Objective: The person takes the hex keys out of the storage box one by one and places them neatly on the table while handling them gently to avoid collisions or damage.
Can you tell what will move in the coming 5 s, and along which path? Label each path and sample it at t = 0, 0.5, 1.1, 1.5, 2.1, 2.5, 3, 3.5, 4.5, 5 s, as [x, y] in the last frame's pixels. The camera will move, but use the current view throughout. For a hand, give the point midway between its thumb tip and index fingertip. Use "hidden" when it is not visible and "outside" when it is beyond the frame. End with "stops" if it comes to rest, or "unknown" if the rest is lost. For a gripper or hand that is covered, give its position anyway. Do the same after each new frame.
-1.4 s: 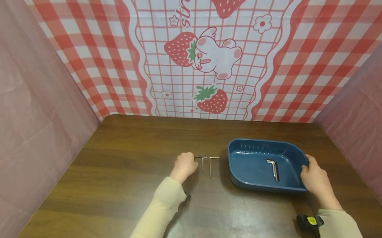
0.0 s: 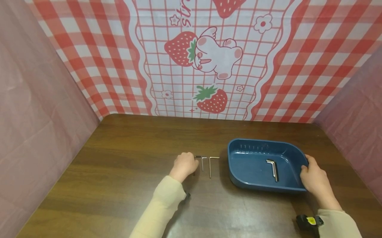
left hand: [198, 163] [219, 151] [253, 160] [271, 169] [288, 175] [290, 173] [290, 176] [286, 174] [281, 171] [283, 170]

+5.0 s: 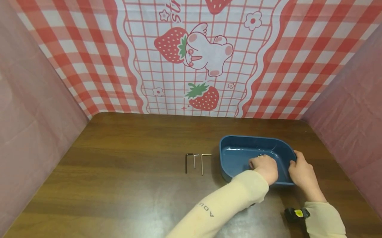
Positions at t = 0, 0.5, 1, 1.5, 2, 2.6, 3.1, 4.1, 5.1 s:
black hex key: hidden hidden hidden [277, 156] [268, 150] [247, 149] [235, 149] [205, 144] [180, 149]
left hand: [272, 165] [274, 164] [275, 165] [273, 162] [267, 155] [249, 154] [238, 154] [208, 147] [182, 150]

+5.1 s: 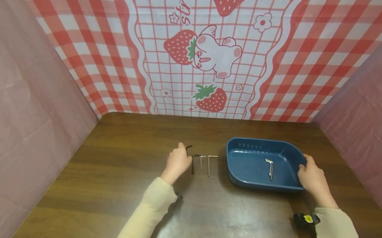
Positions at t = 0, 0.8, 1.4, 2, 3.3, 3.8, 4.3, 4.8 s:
black hex key: [187, 150] [188, 155] [187, 156] [187, 158] [186, 163] stops
left hand: [189, 151] [187, 153] [189, 156] [188, 154] [250, 165] [269, 174] [286, 178] [285, 169]

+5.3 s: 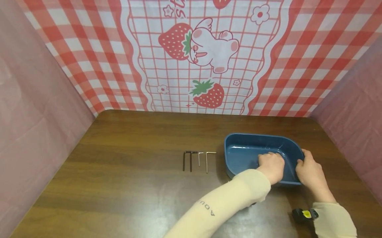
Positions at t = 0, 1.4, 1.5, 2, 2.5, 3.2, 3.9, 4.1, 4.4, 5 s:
long brass-colored hex key: hidden hidden hidden hidden [283, 147] [274, 151] [258, 142] [248, 138] [236, 133] [203, 144]
left hand: [280, 164] [280, 157] [281, 156] [284, 154] [280, 151] [269, 152] [261, 143] [251, 138] [239, 133] [207, 129]

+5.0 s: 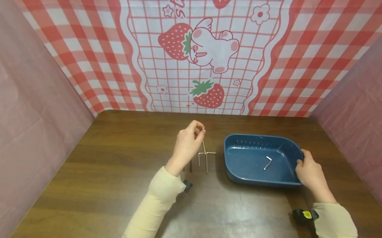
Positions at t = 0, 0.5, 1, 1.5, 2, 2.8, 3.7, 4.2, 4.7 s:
long brass-colored hex key: [204, 145] [184, 146] [179, 156] stops
left hand: [207, 129] [187, 137] [184, 144] [184, 148] [184, 149] [184, 146] [232, 144] [250, 148] [268, 157]

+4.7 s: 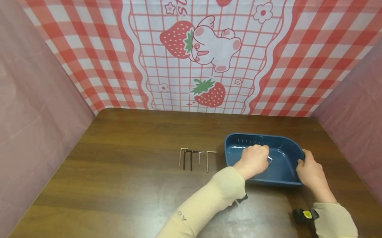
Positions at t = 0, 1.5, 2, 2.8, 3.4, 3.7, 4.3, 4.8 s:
short silver hex key: [270, 160] hidden hidden hidden [272, 152] [267, 156] [254, 165] [227, 162]
left hand: [268, 157] [279, 161] [279, 160] [279, 161] [275, 152] [272, 158] [258, 156] [236, 151]

